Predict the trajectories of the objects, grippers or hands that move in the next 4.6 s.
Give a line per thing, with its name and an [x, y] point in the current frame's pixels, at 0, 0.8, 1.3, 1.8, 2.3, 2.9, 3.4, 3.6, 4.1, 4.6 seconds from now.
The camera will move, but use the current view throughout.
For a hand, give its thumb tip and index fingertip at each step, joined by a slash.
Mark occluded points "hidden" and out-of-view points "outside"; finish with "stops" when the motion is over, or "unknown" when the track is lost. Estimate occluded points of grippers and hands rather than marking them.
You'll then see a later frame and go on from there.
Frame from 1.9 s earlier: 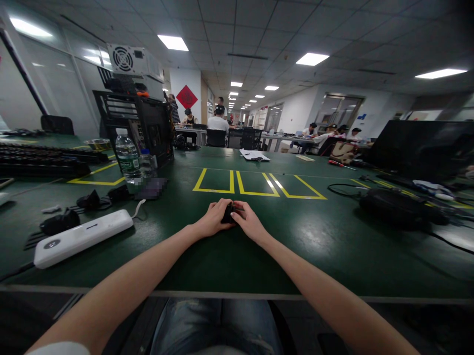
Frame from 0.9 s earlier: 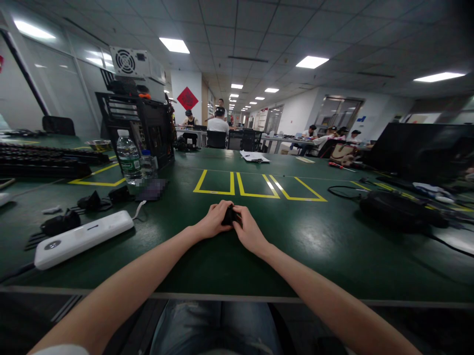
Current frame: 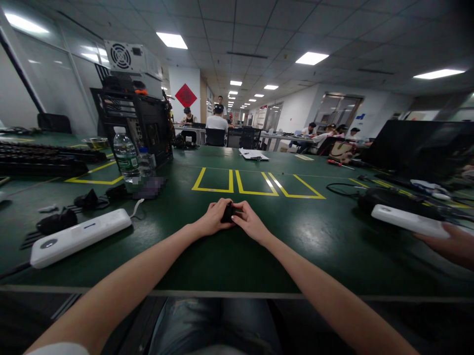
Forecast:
black computer mouse: [227, 213] [228, 214] [227, 213] [227, 212] [227, 212] [227, 211] [228, 210] [227, 210] [228, 209] [215, 213]
black plastic mouse part: hidden hidden hidden hidden hidden hidden hidden [239, 212] [242, 210] [251, 215]
left hand: [233, 225]/[235, 205] [234, 225]/[235, 205] [234, 225]/[234, 204] [234, 224]/[234, 203] [235, 223]/[234, 202] [235, 222]/[234, 203] [234, 221]/[233, 204] [235, 221]/[233, 205] [235, 220]/[234, 204] [221, 224]/[222, 206]
right hand: [233, 216]/[232, 208] [235, 212]/[234, 208] [234, 215]/[233, 208] [233, 215]/[232, 207] [233, 215]/[232, 207] [235, 214]/[232, 206] [236, 215]/[235, 204] [242, 212]/[244, 201] [240, 215]/[241, 203] [247, 222]/[245, 208]

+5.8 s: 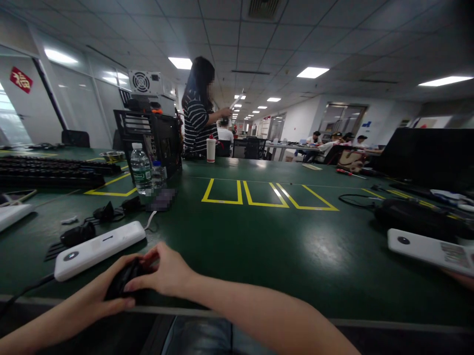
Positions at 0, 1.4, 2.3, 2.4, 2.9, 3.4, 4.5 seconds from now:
black computer mouse: [122, 281] [244, 228] [246, 229] [246, 229] [248, 237] stops
left hand: [129, 290]/[142, 256] [253, 241]/[254, 215] [253, 240]/[254, 219] [254, 241]/[255, 219] [257, 251]/[258, 227] stops

